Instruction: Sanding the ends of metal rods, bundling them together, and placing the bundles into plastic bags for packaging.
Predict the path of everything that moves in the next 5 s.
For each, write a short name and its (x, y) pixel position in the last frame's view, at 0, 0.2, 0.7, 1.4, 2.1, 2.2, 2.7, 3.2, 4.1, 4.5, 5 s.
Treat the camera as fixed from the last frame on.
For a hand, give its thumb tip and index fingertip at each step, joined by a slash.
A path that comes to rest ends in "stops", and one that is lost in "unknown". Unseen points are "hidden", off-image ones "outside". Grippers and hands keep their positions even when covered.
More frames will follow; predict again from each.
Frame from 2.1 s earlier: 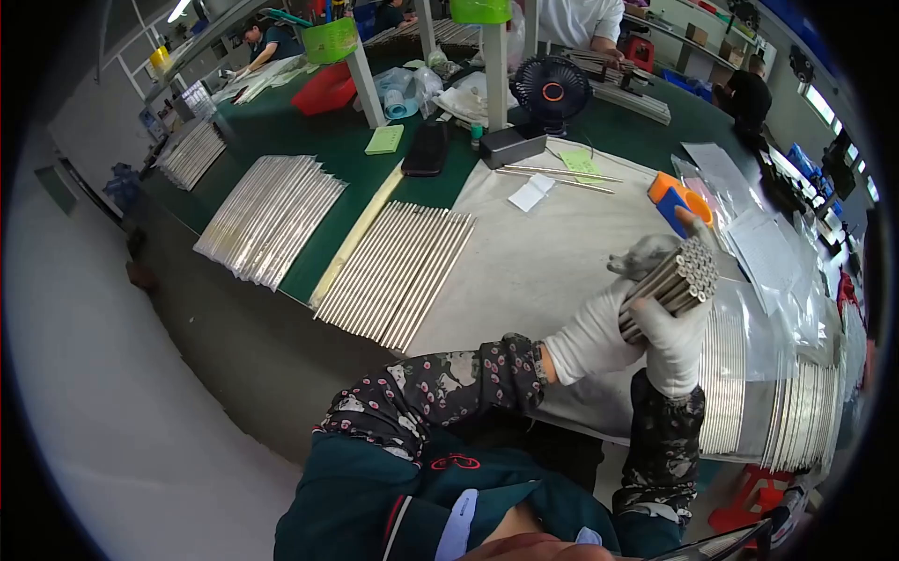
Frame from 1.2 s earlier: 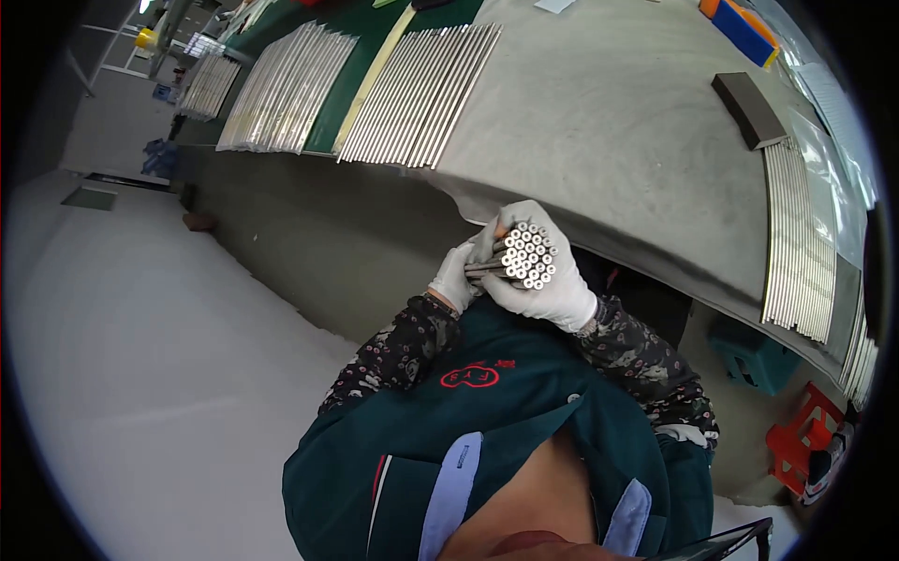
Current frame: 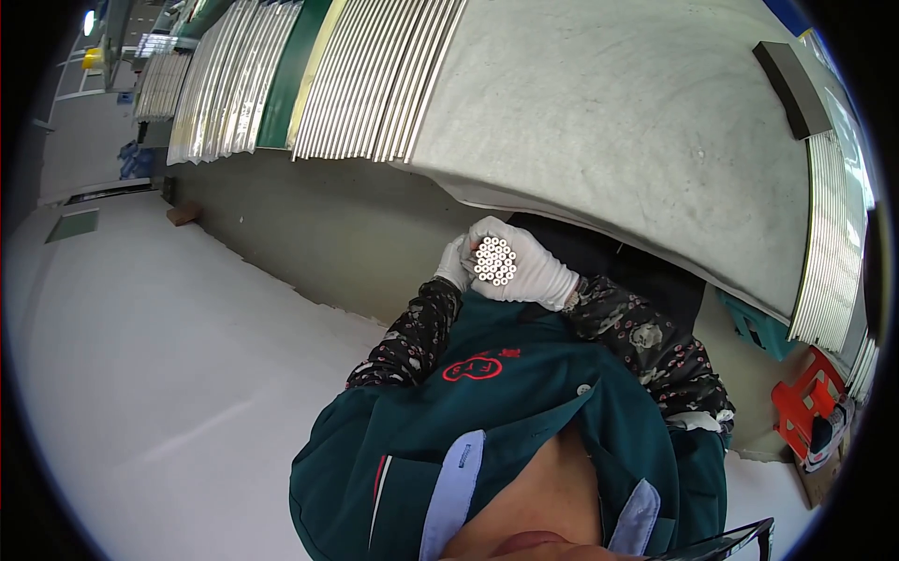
bundle of metal rods: (493, 261) (492, 259) (485, 243) (637, 167) (637, 178) (715, 58) (714, 31) (725, 34) (724, 35) (724, 42) (696, 41)
brown sanding block: (792, 88) (792, 88) (792, 88) (792, 88) (792, 88) (792, 88) (792, 88) (790, 41) hidden (756, 39) (755, 51)
left hand: (467, 235)/(478, 235) (467, 237)/(478, 238) (452, 205)/(470, 204) (582, 299)/(627, 247) (649, 62)/(636, 278) outside/(660, 136) unknown
right hand: (474, 288)/(470, 248) (475, 287)/(471, 249) (454, 287)/(460, 221) (700, 133)/(718, 40) (618, 171)/(663, 117) (639, 110)/(684, 50) (653, 84)/(667, 45) (761, 55)/(788, 30) unknown

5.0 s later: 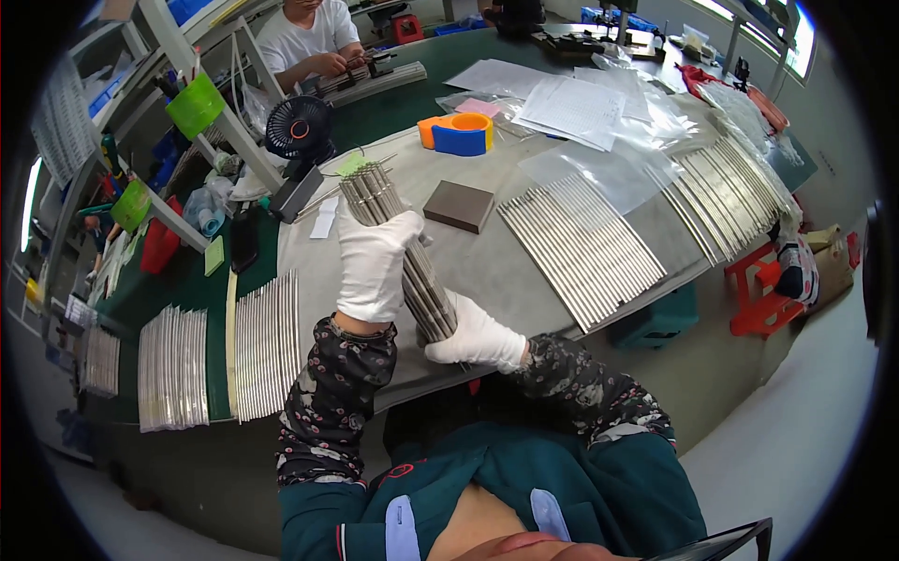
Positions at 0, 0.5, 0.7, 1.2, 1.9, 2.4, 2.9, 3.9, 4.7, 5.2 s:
bundle of metal rods: (403, 257) (560, 331) (576, 332) (568, 328) (545, 337) (526, 336) (498, 356) (476, 379) (465, 333) (412, 299)
clear plastic bag: (587, 182) (611, 182) (615, 186) (615, 184) (606, 187) (593, 165) (318, 178) (444, 314) (440, 312) (429, 311)
left hand: (416, 217)/(393, 187) (523, 192)/(537, 181) (546, 192)/(555, 185) (536, 188)/(541, 179) (527, 183)/(543, 177) (510, 145)/(511, 136) (239, 135)/(231, 117) (444, 404)/(436, 397) (449, 434)/(445, 437) (450, 416)/(451, 417)
right hand: (423, 353)/(415, 315) (550, 434)/(530, 398) (564, 431)/(546, 396) (565, 429)/(544, 396) (547, 438)/(527, 399) (533, 442)/(518, 416) (521, 456)/(494, 427) (505, 452)/(476, 431) (481, 379)/(447, 363) (438, 303)/(442, 245)

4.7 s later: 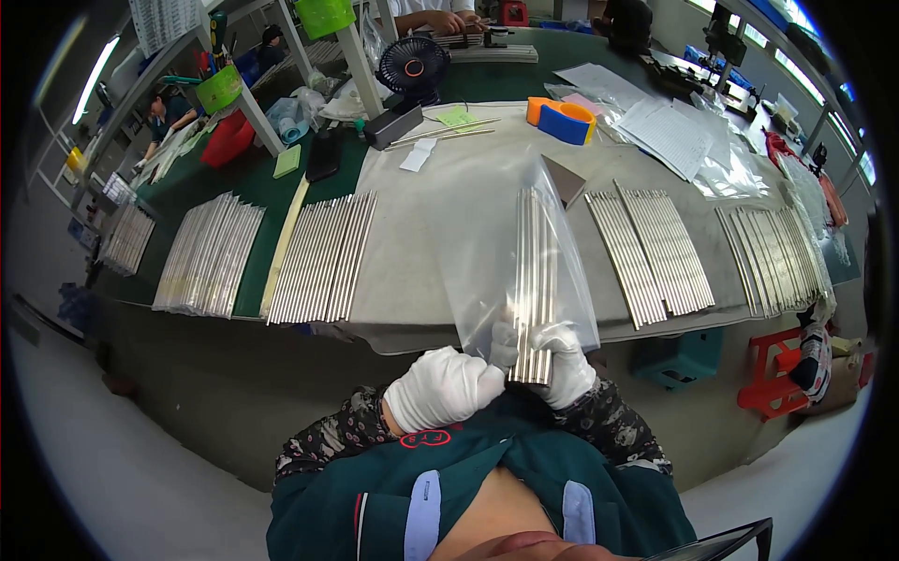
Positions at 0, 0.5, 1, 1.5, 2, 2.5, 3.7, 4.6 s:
bundle of metal rods: (534, 288) (485, 248) (489, 217) stops
bundle of metal rods: (649, 254) (649, 254) (649, 254) (639, 264) (611, 276) (633, 286) (627, 159) (645, 185)
left hand: (483, 385)/(481, 385) (490, 368)/(493, 367) (504, 343)/(517, 325) (598, 301)/(643, 264) (593, 318)/(644, 300) (632, 322)/(659, 320) (655, 164)/(644, 144) (653, 223)/(665, 180)
right hand: (536, 335)/(506, 312) (508, 257)/(527, 205) (544, 354)/(541, 315) (674, 257)/(690, 269) (630, 325)/(643, 328) (660, 332)/(619, 349) (686, 165)/(686, 163) (624, 169)/(641, 146)

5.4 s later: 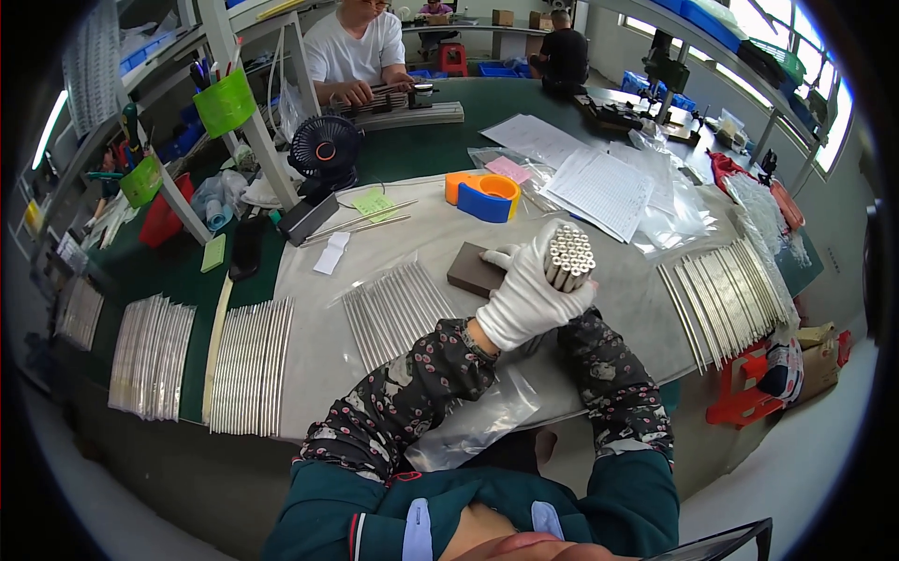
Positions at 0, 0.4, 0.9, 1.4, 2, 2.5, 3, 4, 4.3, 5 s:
brown sanding block: (478, 269) (621, 268) (592, 226) (581, 225) (662, 192) (641, 190) (629, 236) (595, 192) (593, 233) (592, 226)
bundle of metal rods: (558, 280) (572, 280) (547, 313) (548, 316) (568, 285) (565, 285) (565, 290) (575, 274) (541, 338) (544, 334)
left hand: (587, 288)/(579, 249) (607, 277)/(601, 237) (599, 256)/(591, 219) (603, 253)/(593, 211) (602, 275)/(600, 249) (599, 279)/(596, 241) (611, 267)/(619, 223) (608, 254)/(607, 227) (625, 262)/(621, 225) (626, 258)/(623, 221)
right hand: (497, 288)/(494, 253) (600, 275)/(617, 254) (587, 260)/(593, 210) (577, 256)/(581, 206) (645, 211)/(652, 176) (631, 208)/(640, 172) (613, 258)/(630, 214) (588, 223)/(608, 182) (596, 244)/(615, 205) (581, 261)/(594, 209)

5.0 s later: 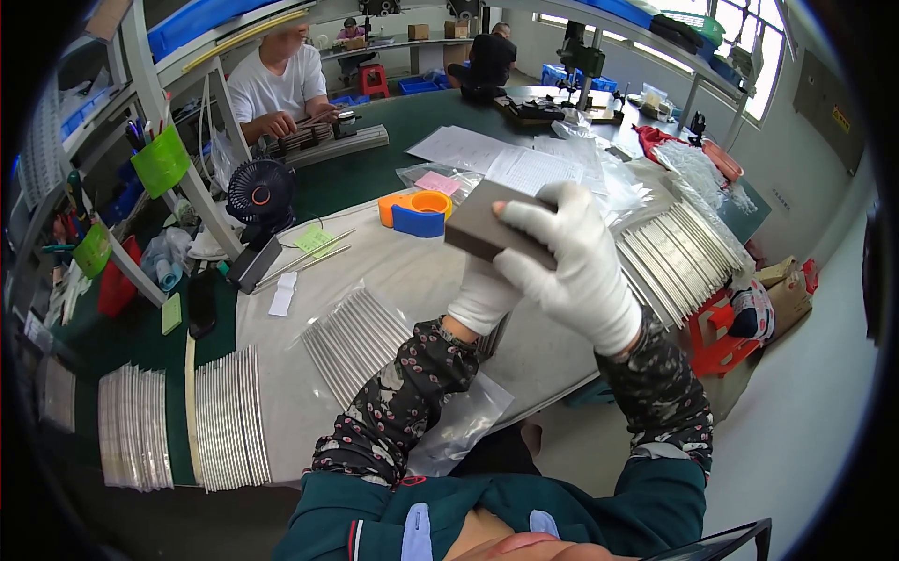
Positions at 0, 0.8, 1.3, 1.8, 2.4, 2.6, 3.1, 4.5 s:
brown sanding block: (500, 227) (490, 228) (503, 211) (532, 192) (555, 263) (548, 297) stops
bundle of metal rods: (492, 334) (487, 333) (490, 324) (500, 279) stops
left hand: (555, 246)/(546, 211) (545, 251)/(533, 214) (540, 248)/(529, 208) (541, 247)/(530, 206) (535, 263)/(519, 232) (530, 264)/(513, 233) (523, 261)/(519, 230) (522, 251)/(513, 218)
right hand: (508, 259)/(511, 208) (491, 266)/(495, 218) (505, 239)/(511, 195) (525, 215)/(532, 178) (540, 278)/(554, 256) (544, 269)/(560, 235) (519, 247)/(522, 227) (519, 233)/(521, 213)

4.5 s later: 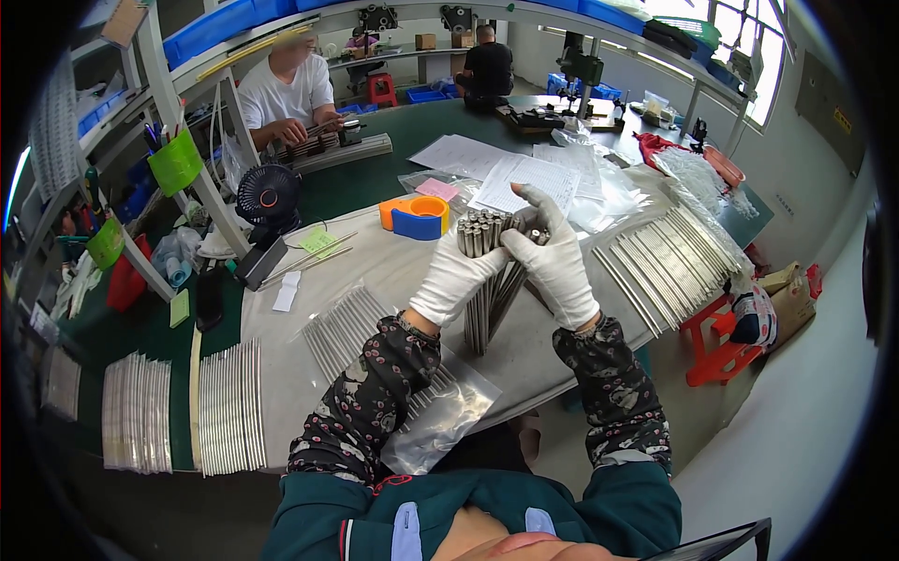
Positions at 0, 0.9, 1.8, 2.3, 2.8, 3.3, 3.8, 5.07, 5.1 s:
bundle of metal rods: (487, 280) (487, 281) (486, 283) (489, 284) (487, 285) (489, 285) (511, 269) (500, 275) (500, 274)
left hand: (512, 250)/(505, 218) (507, 253)/(502, 226) (495, 248)/(496, 231) (498, 251)/(495, 236) (496, 252)/(494, 239) (498, 259)/(493, 248) (530, 312)/(517, 269) (529, 267)/(517, 238) (527, 265)/(514, 238)
right hand: (509, 233)/(511, 214) (496, 235)/(496, 219) (493, 234)/(491, 212) (490, 237)/(489, 219) (482, 241)/(482, 222) (482, 238)/(478, 222) (475, 279)/(493, 197) (527, 223)/(528, 218) (536, 221)/(541, 212)

